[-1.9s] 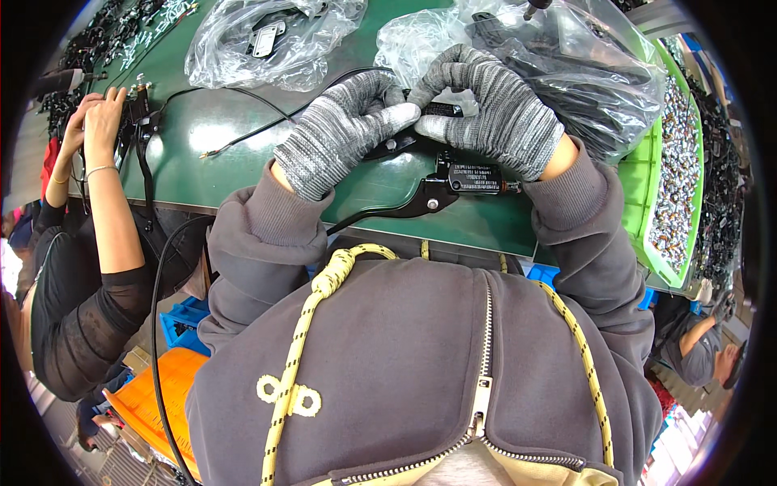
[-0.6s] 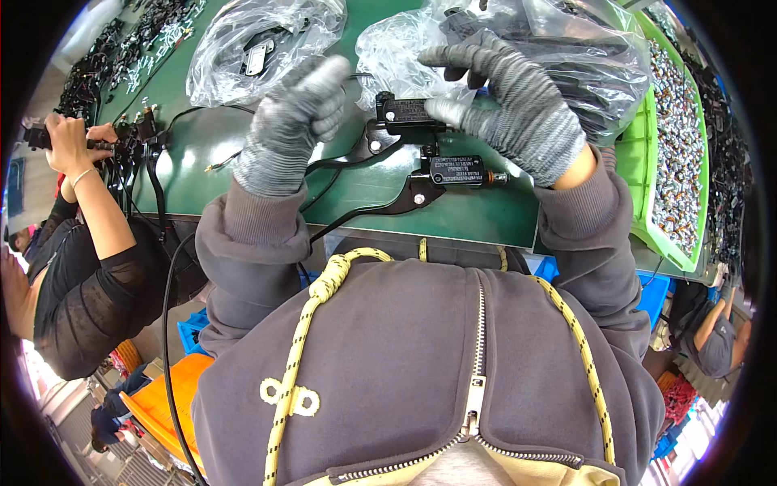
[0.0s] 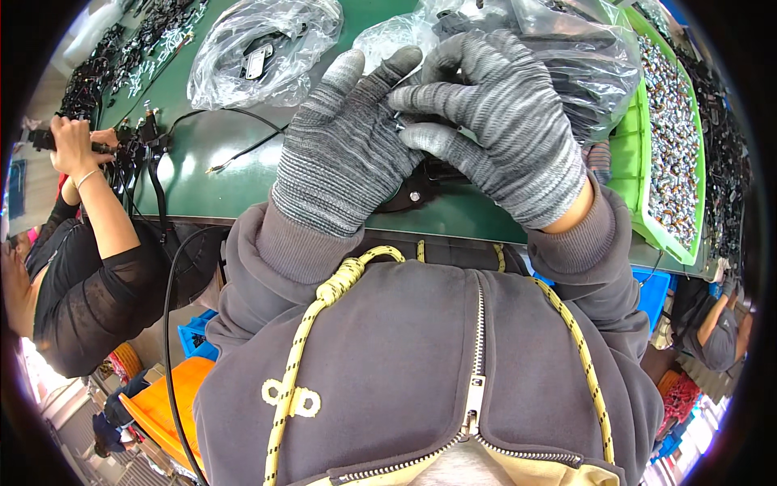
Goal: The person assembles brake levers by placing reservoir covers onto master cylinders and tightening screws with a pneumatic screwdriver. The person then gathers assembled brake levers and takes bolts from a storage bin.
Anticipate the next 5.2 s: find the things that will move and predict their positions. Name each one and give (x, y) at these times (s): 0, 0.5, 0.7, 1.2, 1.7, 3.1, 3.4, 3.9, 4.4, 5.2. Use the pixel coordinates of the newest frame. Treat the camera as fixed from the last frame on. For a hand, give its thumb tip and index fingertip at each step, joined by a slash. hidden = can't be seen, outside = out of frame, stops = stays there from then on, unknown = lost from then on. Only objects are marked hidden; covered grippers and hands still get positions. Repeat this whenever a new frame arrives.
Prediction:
black brake lever with master cylinder: (425, 185) (425, 185) (432, 170) (432, 175) (434, 175) (423, 183) (423, 183) (414, 184) (421, 178) (421, 177)
left hand: (331, 64)/(406, 54) (415, 141)/(419, 129) (456, 190)/(441, 143) (448, 192)/(442, 149) (449, 191)/(441, 149) (280, 118)/(374, 82) (410, 202)/(407, 152) (439, 199)/(432, 141) (445, 190)/(441, 142) (446, 189)/(444, 148)
right hand: (415, 130)/(401, 97) (483, 157)/(482, 134) (479, 163)/(475, 147) (480, 163)/(470, 150) (474, 152)/(459, 142) (436, 149)/(438, 128) (442, 169)/(437, 146) (434, 183)/(432, 163) (438, 176)/(441, 158) (434, 178)/(444, 145)

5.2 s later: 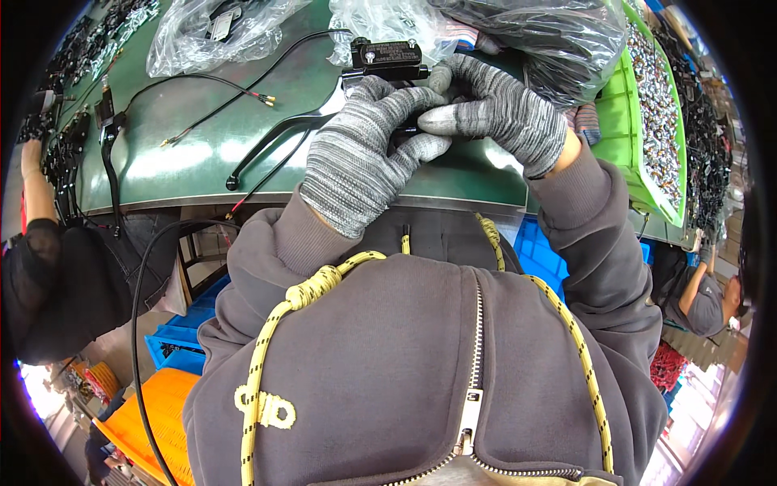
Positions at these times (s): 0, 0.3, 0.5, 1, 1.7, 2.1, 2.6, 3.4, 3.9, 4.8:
black brake lever with master cylinder: (407, 131) (424, 127) (427, 126) (426, 129) (443, 137) stops
silver pneumatic screwdriver: hidden hidden hidden hidden hidden hidden hidden outside (545, 26) (583, 55)
left hand: (434, 146)/(430, 100) (436, 145)/(428, 101) (438, 148)/(426, 104) (434, 152)/(426, 108) (438, 129)/(448, 113) (431, 129)/(442, 110) (433, 138)/(439, 117) (425, 134)/(439, 116) (420, 132)/(430, 114) (420, 130)/(435, 115)
right hand: (424, 127)/(430, 97) (467, 77)/(447, 84) (470, 94)/(454, 100) (463, 108)/(452, 108) stops

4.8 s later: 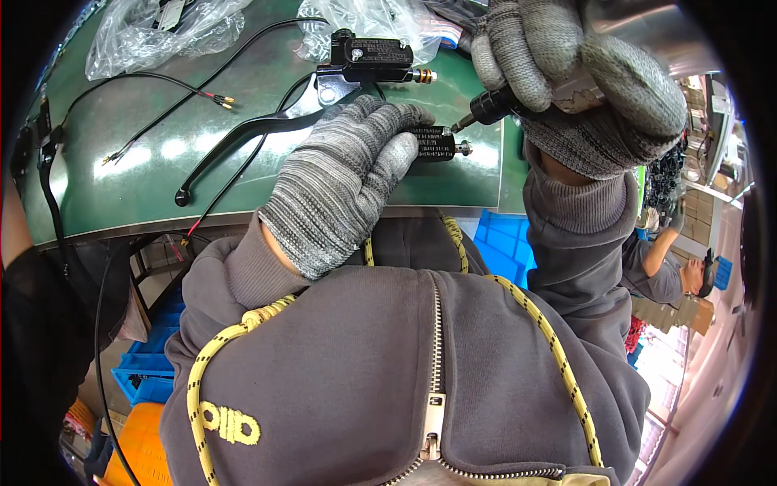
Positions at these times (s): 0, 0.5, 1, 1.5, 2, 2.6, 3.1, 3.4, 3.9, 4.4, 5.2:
silver pneumatic screwdriver: (577, 70) (570, 68) (571, 64) (565, 59) (566, 62) (564, 69) (560, 78) (552, 73) (548, 67) (545, 61) (534, 35)
left hand: (403, 138)/(416, 119) (407, 141)/(417, 120) (408, 139)/(416, 116) (406, 138)/(415, 118) (408, 138)/(415, 118) (408, 140)/(414, 118) (407, 141)/(416, 119) (406, 139)/(413, 117) (401, 137)/(411, 114) (396, 134)/(404, 113) (397, 133)/(400, 115)
right hand: (633, 109)/(597, 89) (630, 106)/(600, 81) (632, 104)/(601, 69) (630, 97)/(565, 30) (658, 98)/(589, 57) (622, 121)/(561, 77) (589, 128)/(538, 77) (572, 132)/(540, 77) (529, 70)/(464, 53) (504, 34)/outside unknown

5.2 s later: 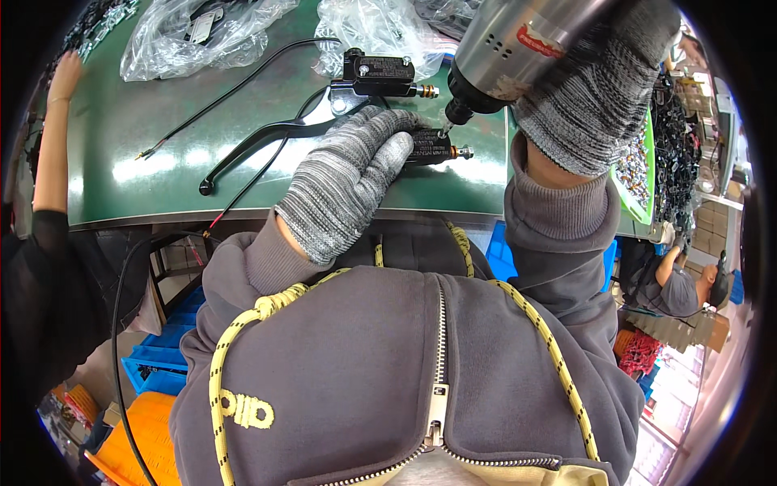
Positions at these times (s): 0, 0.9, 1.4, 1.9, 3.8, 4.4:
silver pneumatic screwdriver: (516, 43) (506, 41) (510, 58) (509, 52) (443, 13) (570, 74)
left hand: (404, 140)/(408, 125) (399, 138)/(413, 125) (409, 143)/(417, 130) (405, 142)/(414, 126) (406, 143)/(419, 127) (410, 143)/(425, 125)

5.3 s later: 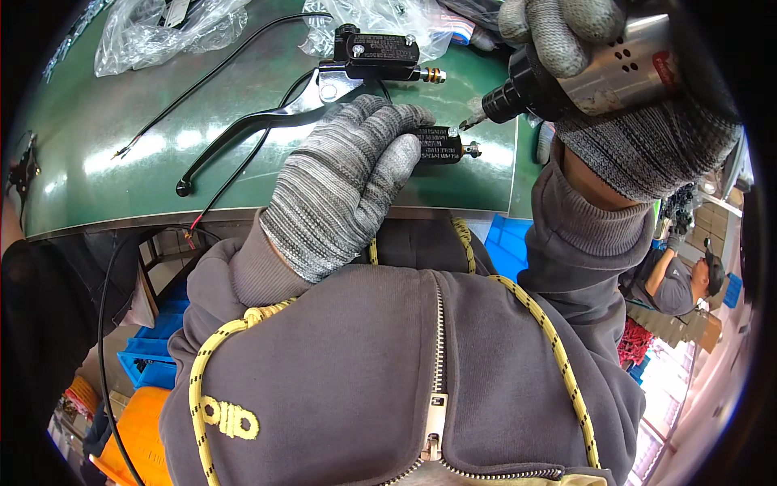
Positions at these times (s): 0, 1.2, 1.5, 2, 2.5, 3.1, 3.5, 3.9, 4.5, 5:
black brake lever with master cylinder: hidden (433, 147) (431, 147) (432, 146) (430, 147) (432, 148) (409, 147) stops
silver pneumatic screwdriver: (601, 70) (599, 79) (591, 81) (588, 84) (591, 98) (581, 93) (565, 79) (560, 74) (541, 31) (551, 50)

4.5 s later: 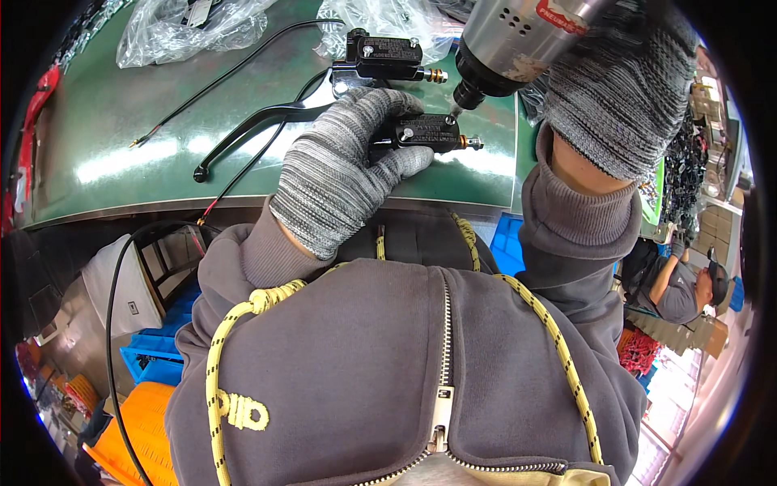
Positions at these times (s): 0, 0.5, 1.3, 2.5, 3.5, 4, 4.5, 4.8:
black brake lever with master cylinder: (408, 137) (408, 139) (409, 140) (426, 154) (426, 154) (412, 149) stops
silver pneumatic screwdriver: (522, 27) (532, 42) (538, 52) (532, 54) (515, 34) (544, 76) (566, 78) (568, 83)
left hand: (421, 159)/(409, 111) (419, 163)/(411, 113) (419, 164)/(412, 113) (459, 128)/(458, 105) (466, 128)/(464, 115) (453, 176)/(445, 109) (433, 173)/(432, 125) (430, 175)/(432, 125)

